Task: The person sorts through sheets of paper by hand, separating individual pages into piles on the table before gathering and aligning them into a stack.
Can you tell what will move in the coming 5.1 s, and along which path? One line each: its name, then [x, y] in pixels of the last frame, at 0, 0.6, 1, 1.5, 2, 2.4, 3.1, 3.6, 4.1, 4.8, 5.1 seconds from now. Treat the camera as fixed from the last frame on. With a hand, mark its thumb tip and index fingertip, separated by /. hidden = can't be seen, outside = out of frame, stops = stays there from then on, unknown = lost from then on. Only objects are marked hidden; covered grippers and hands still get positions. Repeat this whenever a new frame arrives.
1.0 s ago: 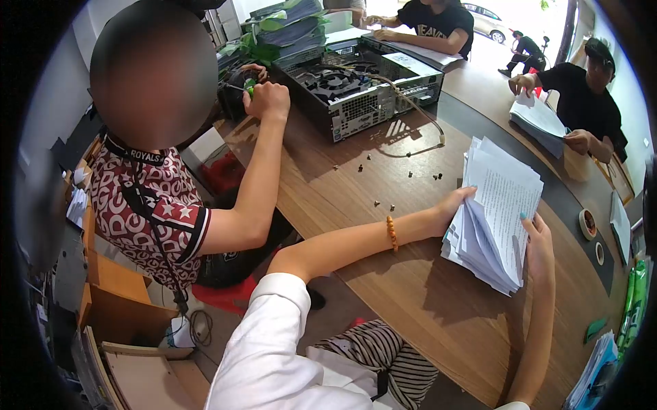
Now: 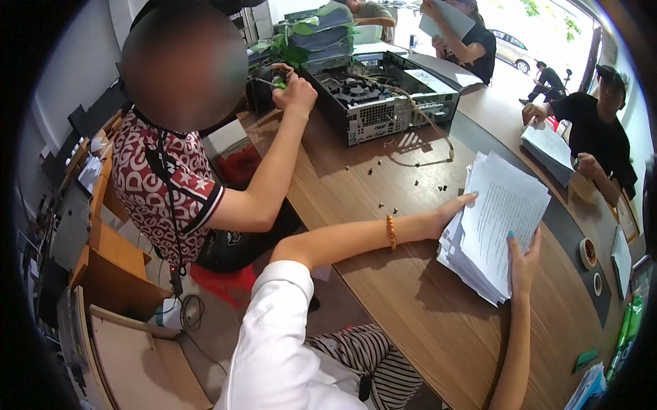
stack of printed paper sheets: [500, 222] [499, 225] [526, 218] [528, 217] [539, 218] [561, 227] [586, 197] [563, 227] [567, 228] [559, 256] [554, 253]
stack of blank white sheets: hidden hidden [474, 227] [446, 231] [446, 243] stops
left hand: [477, 194]/[488, 207] [481, 189]/[488, 203] [484, 196]/[490, 211] [443, 220]/[451, 201] [534, 189]/[534, 204] [544, 229]/[544, 222] [565, 206]/[567, 208] [559, 203]/[554, 161] [556, 188]/[547, 147] [568, 226]/[562, 214] [561, 217]/[555, 212]
right hand: [513, 234]/[533, 219] [513, 237]/[518, 230] [533, 238]/[528, 232] [538, 239]/[534, 232] [553, 237]/[556, 228] [576, 246]/[584, 234] [583, 235]/[593, 227] [569, 243]/[587, 231] [580, 236]/[599, 221] [587, 247]/[593, 239] [583, 239]/[591, 233]

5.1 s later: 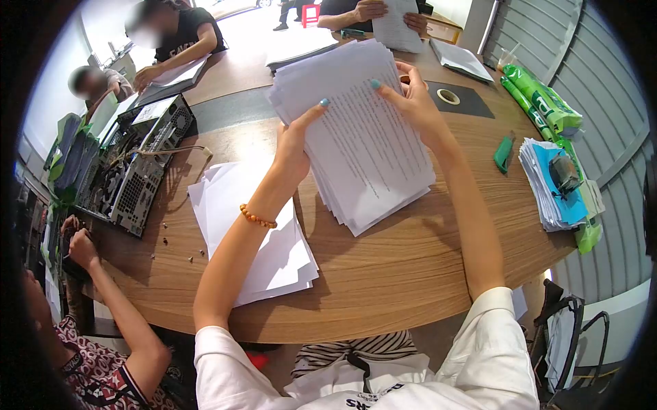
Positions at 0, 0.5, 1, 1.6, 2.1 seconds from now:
stack of printed paper sheets: [356, 133] [359, 138] [357, 107] [350, 88] [348, 75]
left hand: [325, 103]/[323, 101] [336, 108]/[325, 99] [336, 116]/[335, 109] [305, 95]/[298, 79] [313, 103]/[294, 76]
right hand: [373, 93]/[385, 76] [378, 84]/[391, 73] [409, 67]/[402, 58] [385, 85]/[385, 77] [383, 88]/[398, 71]

